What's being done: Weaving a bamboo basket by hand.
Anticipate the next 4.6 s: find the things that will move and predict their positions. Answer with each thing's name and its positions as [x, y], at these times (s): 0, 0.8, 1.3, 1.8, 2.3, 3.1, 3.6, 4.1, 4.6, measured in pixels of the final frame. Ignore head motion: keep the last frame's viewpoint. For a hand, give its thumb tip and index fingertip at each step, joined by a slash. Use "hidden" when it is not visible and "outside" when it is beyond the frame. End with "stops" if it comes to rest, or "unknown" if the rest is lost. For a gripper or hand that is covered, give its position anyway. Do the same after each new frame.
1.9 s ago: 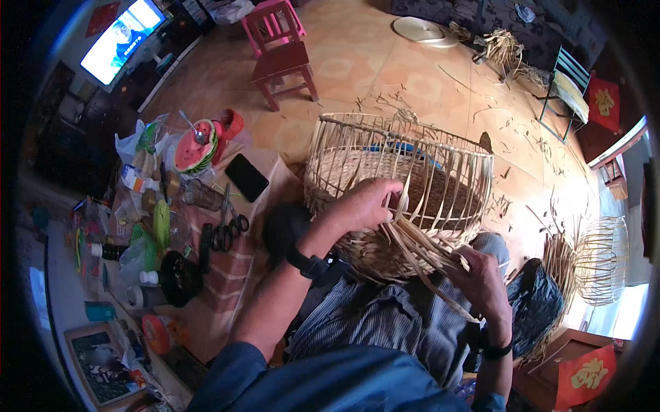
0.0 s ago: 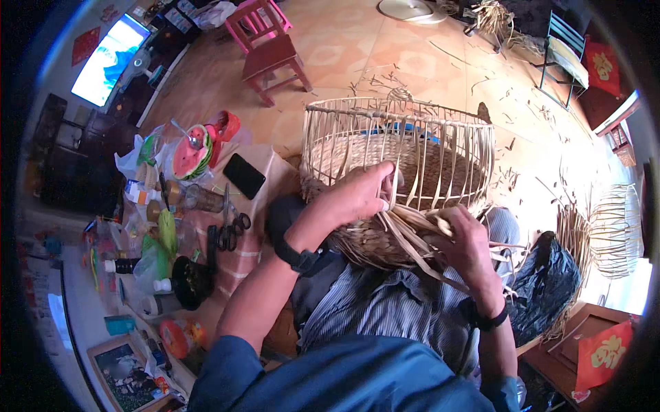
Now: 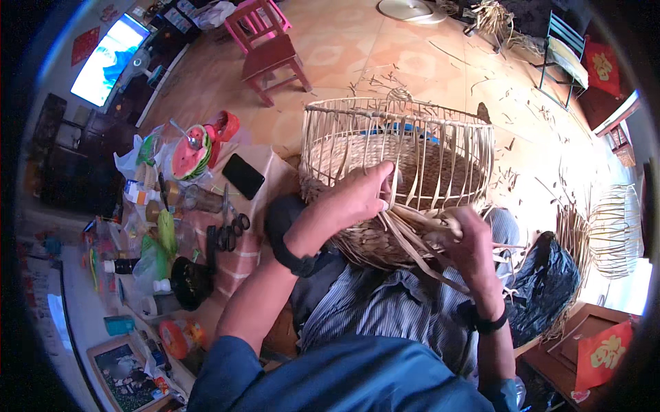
partly woven basket: [397, 179] [396, 180] [394, 180] [394, 179] [391, 178] [393, 173] [385, 169] [388, 160] [390, 162]
bunch of weaving strips: [421, 229] [419, 236] [434, 248] [433, 213] [429, 210] [438, 165] [427, 132] [398, 132] [396, 134]
left hand: [381, 215]/[391, 187] [377, 208]/[390, 194] [391, 228]/[396, 202] [396, 207]/[386, 198] [399, 206]/[387, 195] [391, 200]/[386, 195] [395, 197]/[395, 196] [398, 204]/[403, 185] [417, 188]/[414, 187]
right hand: [438, 234]/[446, 216] [437, 272]/[444, 270] [481, 311]/[474, 299] [478, 234]/[474, 238] [421, 246]/[426, 238] [399, 196]/[407, 180] [419, 150]/[420, 147] [422, 161]/[422, 155] [424, 160]/[420, 145]

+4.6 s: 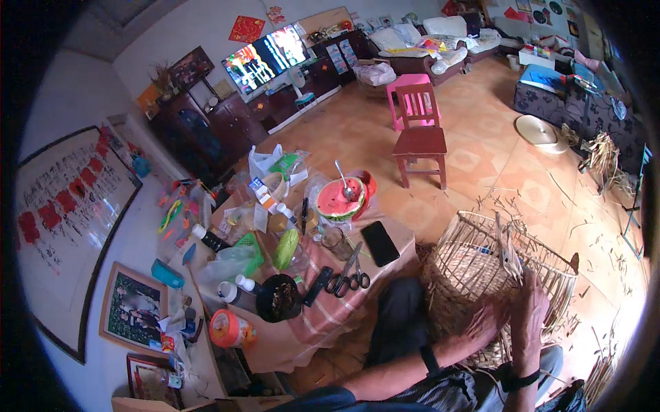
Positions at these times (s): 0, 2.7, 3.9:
bunch of weaving strips: [510, 263] [496, 350] [511, 350]
left hand: [507, 311]/[505, 309] [494, 320]/[497, 307] [479, 309]/[494, 303]
right hand: [523, 290]/[525, 277] [495, 379]/[491, 372] [558, 393]/[554, 393]

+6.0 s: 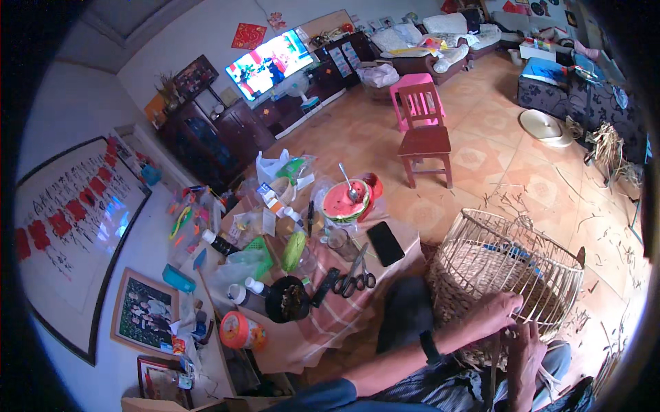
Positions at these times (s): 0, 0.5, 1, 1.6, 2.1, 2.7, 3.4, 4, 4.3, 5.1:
bunch of weaving strips: [502, 348] [528, 350] [532, 353] [521, 323] [514, 336] [516, 331] [516, 332] [515, 330] [516, 326] [521, 322]
left hand: [509, 320]/[513, 307] [508, 314]/[514, 304] [509, 314]/[513, 308] [510, 312]/[512, 305] [508, 324]/[511, 312] [505, 315]/[510, 312] [506, 317]/[505, 317] [512, 308]/[511, 303] [510, 297]/[520, 282] [511, 303]/[524, 290]
right hand: [514, 334]/[518, 330] [495, 342]/[506, 331] [505, 336]/[512, 333] [518, 327]/[522, 324] [514, 333]/[518, 337] [510, 333]/[521, 340] [515, 337]/[520, 343] [516, 335]/[523, 340] [522, 312]/[525, 305] [535, 298]/[540, 299]

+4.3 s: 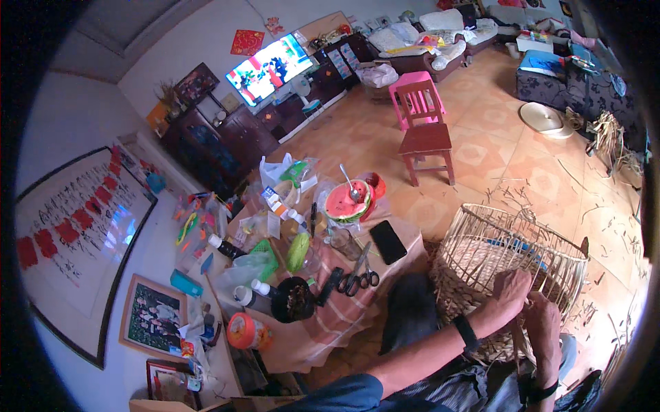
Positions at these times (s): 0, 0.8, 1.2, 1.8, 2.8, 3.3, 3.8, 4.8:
bunch of weaving strips: [522, 321] [527, 317] [532, 304] [533, 302] [540, 296] [548, 294] [546, 302] [521, 324]
left hand: [515, 292]/[525, 278] [516, 298]/[529, 285] [522, 297]/[527, 289] [520, 299]/[531, 284] [523, 300]/[529, 282] [522, 301]/[531, 282] [518, 291]/[522, 284] [507, 316]/[511, 308]
right hand: [528, 307]/[530, 300] [540, 293]/[546, 294] [534, 306]/[536, 300] [533, 307]/[536, 298] [549, 295]/[553, 286] [576, 284]/[578, 271] [577, 315]/[581, 301] [518, 326]/[523, 313]

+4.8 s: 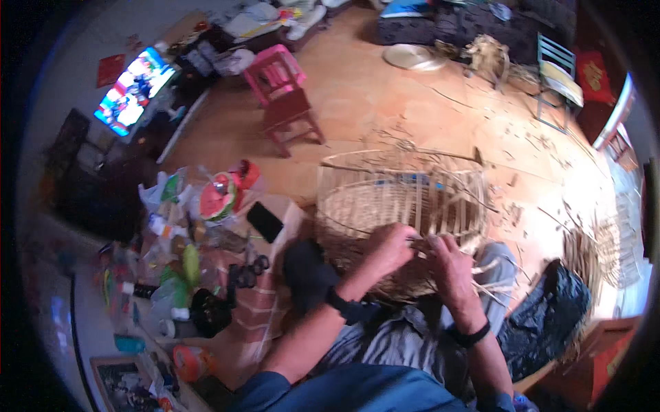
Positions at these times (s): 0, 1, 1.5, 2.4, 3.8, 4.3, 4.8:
bunch of weaving strips: [433, 252] [427, 241] [427, 242] [431, 266] [450, 263] [471, 246] [455, 233]
left hand: [413, 250]/[416, 240] [419, 242]/[425, 229] [421, 239]/[419, 229] [398, 247]/[413, 235] [413, 254]/[420, 242] [423, 252]/[420, 241] [418, 251]/[417, 239]
right hand: [430, 256]/[428, 242] [430, 250]/[436, 243] [427, 251]/[434, 251] [488, 294]/[496, 299] [438, 282]/[438, 275] [592, 260]/[589, 266] [432, 252]/[437, 245]

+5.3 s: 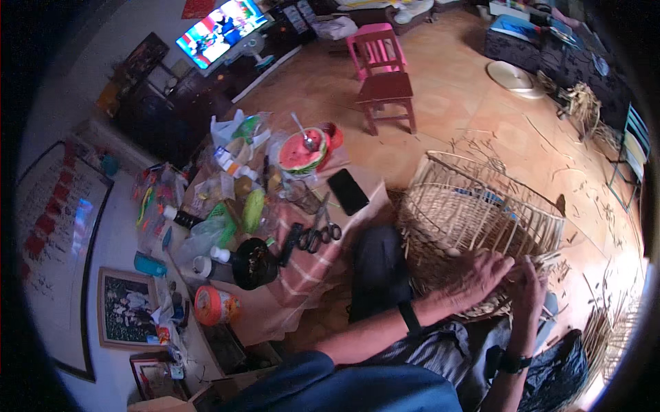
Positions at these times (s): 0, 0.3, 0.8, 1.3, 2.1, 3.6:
bunch of weaving strips: [521, 268] [531, 236] [516, 225] [521, 240] [517, 248] [517, 301]
left hand: [496, 276]/[508, 256] [496, 285]/[498, 265] [494, 268]/[494, 256] [502, 269]/[501, 262] [499, 270]/[499, 265] [483, 259]/[500, 251]
right hand: [526, 261]/[521, 265] [525, 244]/[525, 239] [516, 243]/[517, 247] [514, 260]/[529, 248] [512, 263]/[515, 262] [568, 362]/[560, 375]

